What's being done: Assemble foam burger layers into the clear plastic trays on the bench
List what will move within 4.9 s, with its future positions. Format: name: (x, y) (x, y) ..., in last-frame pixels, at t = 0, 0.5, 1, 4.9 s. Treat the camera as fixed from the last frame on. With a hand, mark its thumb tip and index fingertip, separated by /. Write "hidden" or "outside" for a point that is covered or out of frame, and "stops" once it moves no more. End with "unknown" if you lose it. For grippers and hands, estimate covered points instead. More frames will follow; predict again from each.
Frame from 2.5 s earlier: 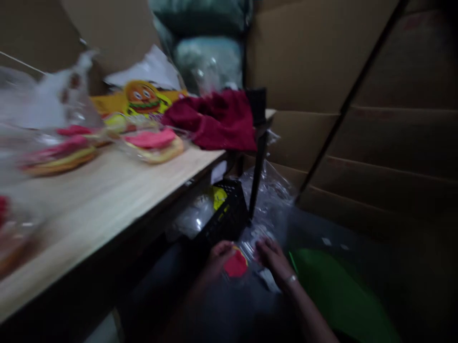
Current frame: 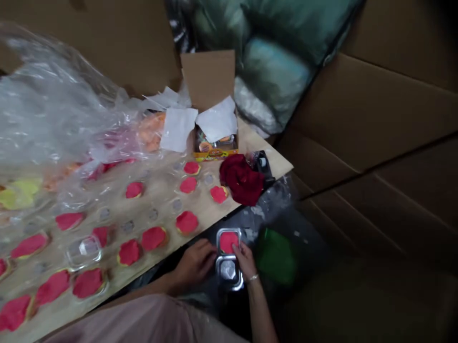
clear plastic tray with red-topped foam burger: (229, 248) (195, 244) (221, 235) (210, 224)
left hand: (217, 259)/(220, 256) (185, 271)/(194, 257) (196, 204)/(195, 211) outside
right hand: (232, 245)/(229, 246) (196, 250)/(205, 245) (222, 226)/(224, 233) unknown

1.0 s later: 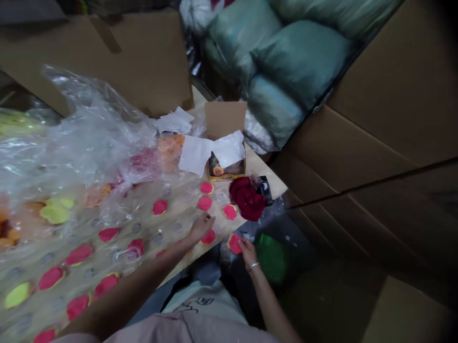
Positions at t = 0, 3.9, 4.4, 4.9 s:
clear plastic tray with red-topped foam burger: (235, 245) (223, 235) stops
left hand: (216, 221)/(214, 226) (68, 340)/(75, 329) (96, 330)/(86, 318) (96, 330)/(83, 318)

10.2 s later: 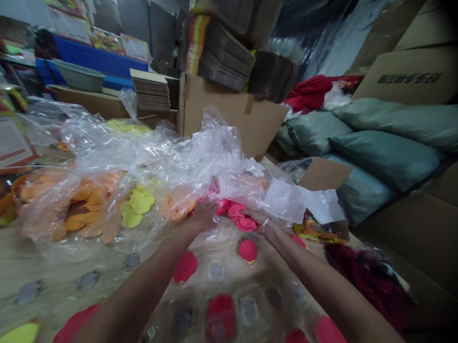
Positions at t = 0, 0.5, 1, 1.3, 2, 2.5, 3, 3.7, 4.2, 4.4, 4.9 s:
bunch of red foam slices: hidden (241, 259) (170, 337) outside outside outside outside stops
left hand: (216, 224)/(221, 206) (204, 221)/(218, 239) (136, 331)/(147, 324) outside outside outside outside outside outside outside unknown

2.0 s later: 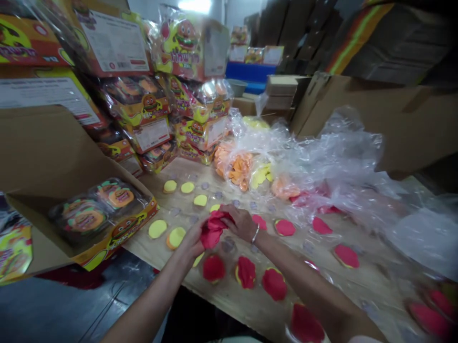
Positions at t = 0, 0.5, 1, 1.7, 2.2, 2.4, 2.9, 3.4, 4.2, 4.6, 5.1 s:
bunch of red foam slices: (214, 229) (228, 225) stops
red foam slice: hidden (233, 206) (216, 210) stops
red foam slice: hidden hidden hidden (211, 199) (199, 199) stops
red foam slice: hidden hidden hidden hidden hidden (205, 224) (183, 227) (169, 235) (171, 238) stops
left hand: (215, 217)/(216, 217) (207, 224)/(203, 227) (207, 227)/(206, 228) (202, 226)/(201, 226) (203, 228)/(201, 226) (203, 226)/(200, 216) (165, 252)/(160, 250) (158, 249)/(153, 250) (183, 253)/(184, 248) (184, 251)/(187, 249) (188, 248)/(189, 247)
right hand: (223, 220)/(218, 214) (229, 210)/(227, 208) (220, 207)/(216, 206) (208, 200)/(206, 200) (204, 196)/(201, 194) (198, 210)/(197, 212) (182, 225)/(183, 223) (165, 248)/(168, 244) (193, 256)/(189, 250) (194, 255)/(191, 254) (200, 254)/(191, 256)

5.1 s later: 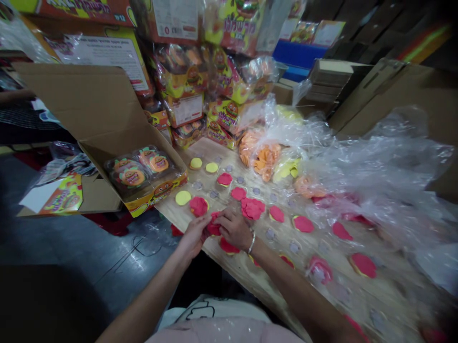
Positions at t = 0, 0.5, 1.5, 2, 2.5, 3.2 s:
red foam slice: hidden (223, 224) (213, 226) stops
red foam slice: hidden (209, 224) (192, 231) (184, 223) (180, 195) (185, 193)
left hand: (213, 217)/(213, 217) (210, 215)/(210, 218) (190, 226)/(190, 221) (189, 222)/(185, 215) (179, 199)/(175, 201) (231, 208)/(233, 209)
right hand: (222, 225)/(214, 225) (215, 222)/(218, 216) (212, 222)/(211, 222) (215, 223)/(211, 220) (188, 194)/(184, 194) (252, 213)/(255, 206)

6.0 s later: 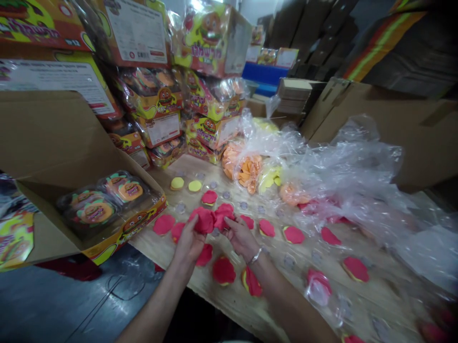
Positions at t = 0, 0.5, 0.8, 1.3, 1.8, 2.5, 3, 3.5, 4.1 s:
bunch of red foam slices: (204, 221) (171, 227) (170, 230) (174, 222) (178, 221) (183, 218) (179, 219) (161, 233) (160, 235)
red foam slice: (220, 220) (199, 189) (193, 182) stops
red foam slice: hidden hidden hidden hidden hidden hidden (195, 218) (174, 180) (177, 184)
left hand: (200, 216)/(200, 213) (172, 223)/(169, 218) (167, 229)/(164, 220) (175, 220)/(170, 215) (179, 220)/(179, 222) (183, 219)/(180, 215) (176, 220)/(175, 213) (156, 241)/(154, 227) (156, 239)/(156, 226)
right hand: (224, 218)/(226, 216) (195, 192)/(195, 190) (197, 184)/(192, 179) (178, 218)/(178, 214) (184, 234)/(184, 232) (192, 218)/(195, 218) (192, 214)/(199, 212) (169, 175)/(171, 172) (179, 183)/(178, 181)

